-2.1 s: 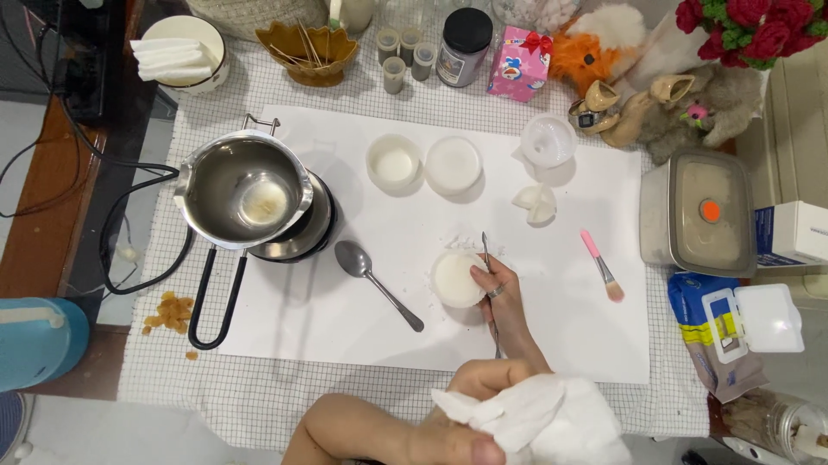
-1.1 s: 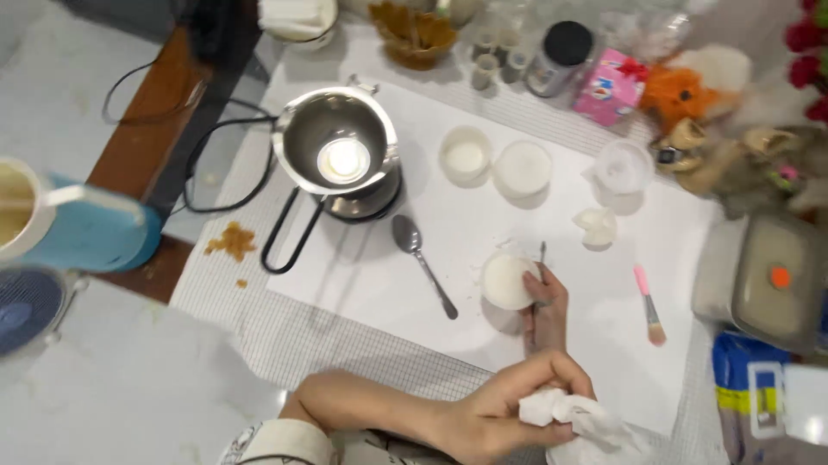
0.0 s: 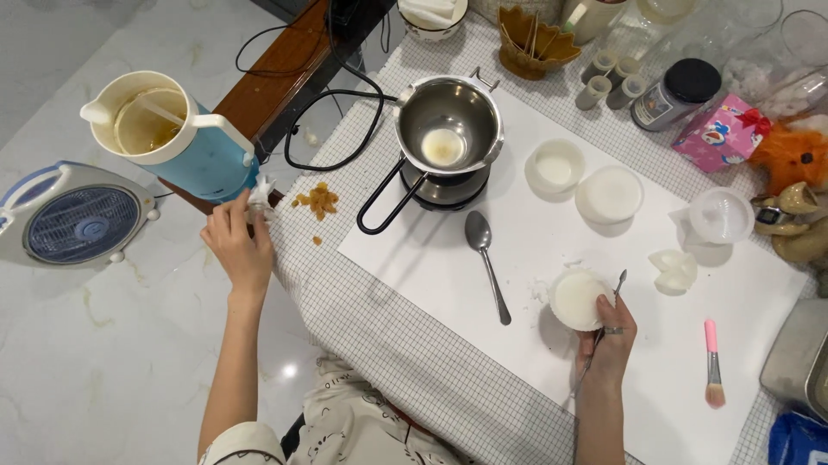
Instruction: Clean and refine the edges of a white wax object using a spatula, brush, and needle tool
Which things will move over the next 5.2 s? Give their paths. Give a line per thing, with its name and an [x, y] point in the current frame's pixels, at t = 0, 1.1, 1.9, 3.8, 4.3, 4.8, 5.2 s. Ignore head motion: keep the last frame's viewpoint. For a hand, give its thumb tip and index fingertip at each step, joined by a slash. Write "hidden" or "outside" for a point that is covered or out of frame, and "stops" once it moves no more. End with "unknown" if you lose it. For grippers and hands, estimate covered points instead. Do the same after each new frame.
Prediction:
round white wax piece with ridged edge: [580, 300] [570, 295] [571, 295] [565, 293] [577, 295] [667, 255] [663, 267]
long metal spatula tool: [599, 333] [591, 331] [594, 330] [588, 327] [595, 329] [698, 292] [711, 308]
left hand: [258, 212]/[251, 194] [327, 207]/[297, 186] [301, 201]/[299, 192] [618, 409]/[620, 415] unknown
right hand: [601, 298]/[590, 289] [591, 293]/[580, 287] [590, 294]/[582, 292] [584, 291]/[578, 285] [601, 293]/[590, 283] [712, 253]/[683, 251] [712, 269]/[680, 242]

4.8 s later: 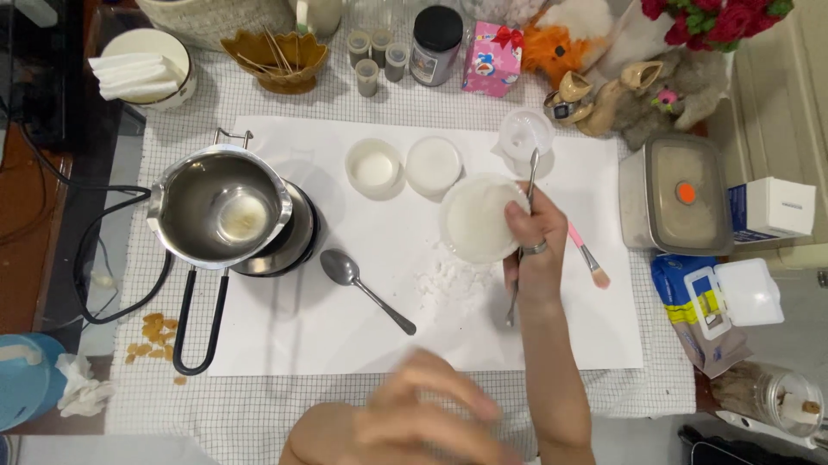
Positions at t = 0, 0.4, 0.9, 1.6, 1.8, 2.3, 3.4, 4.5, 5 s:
round white wax piece with ridged edge: [483, 220] [468, 254] [425, 243] [437, 257] [444, 260] [449, 258] [455, 270] [450, 272] [450, 277]
long metal spatula tool: [521, 240] [525, 266] [627, 333] [616, 281] [589, 302] [596, 309] [599, 320] [595, 312] [591, 301]
left hand: outside [503, 321]/[440, 198] [470, 295]/[399, 192] [475, 318]/[408, 190] [485, 315]/[427, 209] [489, 313]/[429, 203] [497, 327]/[435, 213] [493, 314]/[411, 205] [491, 321]/[443, 221]
right hand: [510, 204]/[495, 206] [502, 238]/[478, 212] [647, 293]/[651, 284] [597, 283]/[542, 278] [547, 263]/[559, 260] [535, 275]/[523, 262] [540, 299]/[520, 293] [528, 296]/[503, 292] [533, 288]/[512, 286]

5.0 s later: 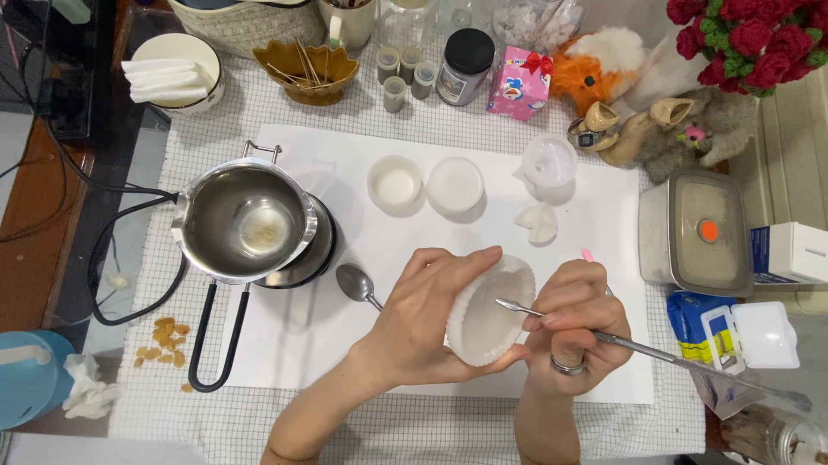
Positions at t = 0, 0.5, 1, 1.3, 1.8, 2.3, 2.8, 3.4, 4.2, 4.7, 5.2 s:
long metal spatula tool: [642, 350] [635, 344] [636, 342] [639, 341] [642, 331] [645, 329] [643, 327] [662, 370] [633, 344] [643, 341] [631, 321]
left hand: [529, 357]/[488, 254] [527, 341]/[493, 262] [528, 353]/[483, 258] [524, 367]/[480, 258] [519, 374]/[485, 257] [518, 370]/[488, 258] [512, 373]/[489, 260] [507, 373]/[494, 249] [522, 369]/[481, 226] [533, 375]/[503, 264] [527, 376]/[495, 262]
right hand: [581, 332]/[553, 323] [573, 327]/[548, 317] [560, 326]/[542, 315] [555, 322]/[537, 317] [562, 321]/[537, 311] [559, 317]/[537, 305] [555, 315]/[534, 308] [590, 356]/[560, 341] [556, 331]/[534, 321] [573, 340]/[546, 328] [559, 319]/[536, 316]

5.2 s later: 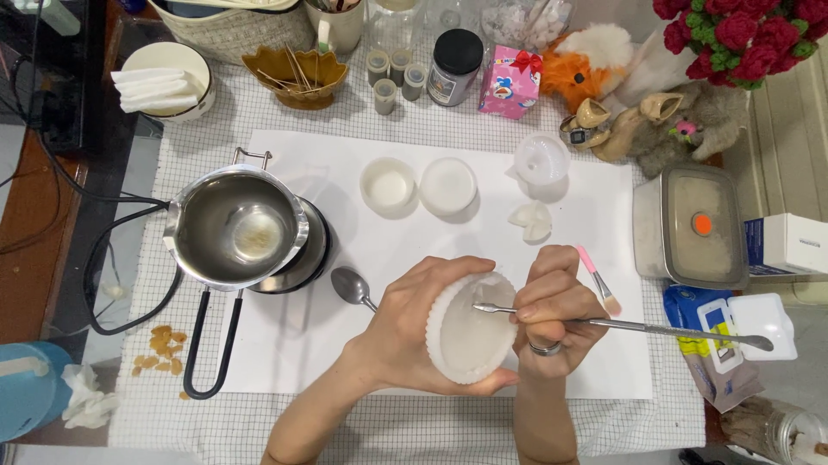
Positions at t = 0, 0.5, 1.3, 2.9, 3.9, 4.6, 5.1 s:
round white wax piece with ridged edge: [472, 328] [469, 332] [468, 333] [447, 334] [443, 348] [461, 356] [471, 332]
long metal spatula tool: [618, 324] [619, 317] [622, 314] [616, 350] [662, 352] [671, 342] [622, 385]
left hand: [518, 381]/[483, 267] [509, 398]/[488, 272] [504, 405]/[490, 274] [455, 405]/[490, 299] [445, 437]/[490, 306] [468, 446]/[507, 310] [494, 422]/[496, 277]
right hand: [546, 323]/[526, 320] [549, 327]/[527, 317] [548, 325]/[525, 312] [531, 342]/[517, 323] [603, 327]/[577, 321] [628, 324]/[585, 324] [575, 378]/[559, 349]

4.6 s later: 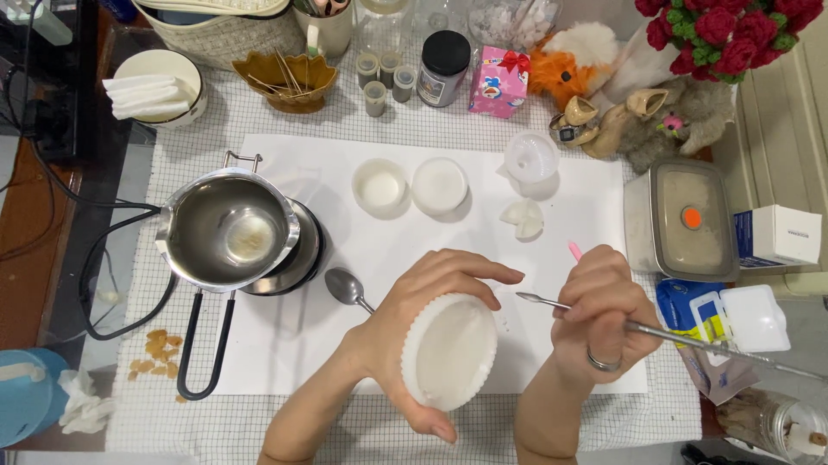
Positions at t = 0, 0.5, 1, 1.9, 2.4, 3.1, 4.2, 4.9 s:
round white wax piece with ridged edge: [449, 351] [460, 328] [466, 327] [459, 312] [470, 323] stops
long metal spatula tool: [657, 333] [609, 376] [589, 371] [555, 394] [580, 378] [588, 372] [577, 379] [584, 371]
left hand: [456, 440]/[495, 305] [484, 417]/[483, 273] [492, 412]/[485, 268] [499, 358]/[472, 257] [509, 365]/[487, 270] [507, 362]/[487, 268] [502, 378]/[492, 275] [499, 363]/[492, 272]
right hand: [614, 316]/[574, 318] [562, 370]/[548, 343] [551, 361]/[534, 335] [512, 371]/[491, 349] [534, 356]/[514, 336] [537, 351]/[517, 330] [532, 358]/[514, 339] [537, 357]/[521, 333]

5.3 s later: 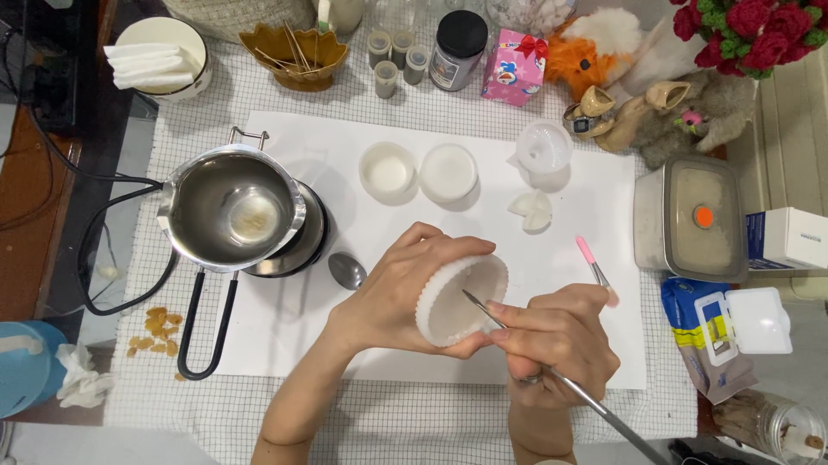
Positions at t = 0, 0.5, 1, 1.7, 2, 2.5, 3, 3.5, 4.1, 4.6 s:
round white wax piece with ridged edge: [462, 300] [471, 311] [452, 293] [445, 287] [460, 302] [453, 293] [448, 299] [457, 306] stops
long metal spatula tool: [567, 382] [594, 369] [568, 375] [554, 372] [579, 364] [564, 370] [551, 373] [584, 369] [592, 365] [571, 373]
left hand: [492, 338]/[483, 251] [500, 355]/[499, 262] [482, 331]/[471, 243] [478, 326]/[465, 238] [490, 345]/[483, 253] [485, 342]/[474, 246] [482, 342]/[466, 250] [490, 353]/[480, 257] [485, 362]/[484, 252] [483, 356]/[476, 252]
right hand: [523, 365]/[502, 336] [545, 346]/[521, 322] [510, 348]/[488, 324] [499, 340]/[481, 320] [526, 337]/[511, 314] [511, 350]/[493, 324] [507, 344]/[486, 326] [521, 331]/[501, 314] [529, 324]/[506, 312] [524, 324]/[493, 326]

